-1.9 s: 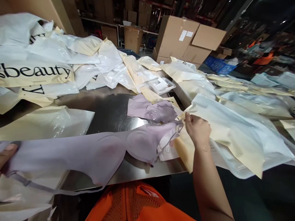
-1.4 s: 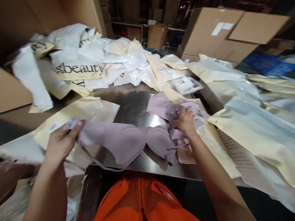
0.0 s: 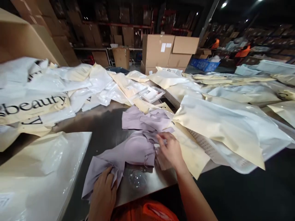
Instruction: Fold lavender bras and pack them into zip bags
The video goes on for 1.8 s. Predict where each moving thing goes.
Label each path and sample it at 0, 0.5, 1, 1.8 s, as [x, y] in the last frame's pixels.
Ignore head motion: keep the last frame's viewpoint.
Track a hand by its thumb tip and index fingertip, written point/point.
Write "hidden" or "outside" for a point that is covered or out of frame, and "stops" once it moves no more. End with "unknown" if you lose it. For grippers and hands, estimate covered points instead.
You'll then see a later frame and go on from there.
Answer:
lavender bra: [125, 153] [128, 145] [127, 149] [121, 154]
clear plastic cup insert: [137, 179] [137, 179] [137, 179] [132, 151]
left hand: [115, 179]/[117, 176] [118, 172]/[117, 156] [121, 177]/[122, 159] [127, 166]/[126, 153]

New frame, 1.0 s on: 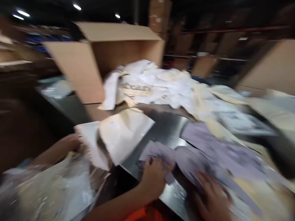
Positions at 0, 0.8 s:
lavender bra: [184, 161] [177, 160]
clear plastic cup insert: [177, 195] [196, 170]
left hand: [167, 179]/[175, 165] [177, 175]/[181, 164]

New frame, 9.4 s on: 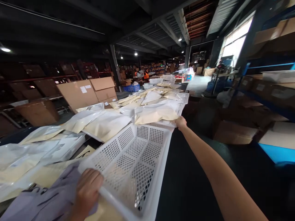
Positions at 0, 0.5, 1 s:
white perforated plastic basket: [136, 157] [140, 150] [133, 152]
filled cream and white zip bag: [158, 112] [151, 114] [124, 123]

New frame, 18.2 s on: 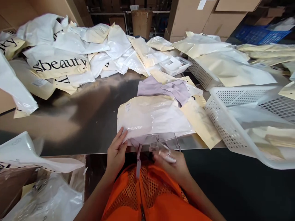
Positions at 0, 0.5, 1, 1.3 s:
cream and white zip bag with barcode label: [153, 118] [147, 112] [147, 114] [150, 112]
right hand: [154, 152]/[152, 154] [123, 115]/[124, 115] [124, 137]/[119, 129] [142, 129]/[140, 124]

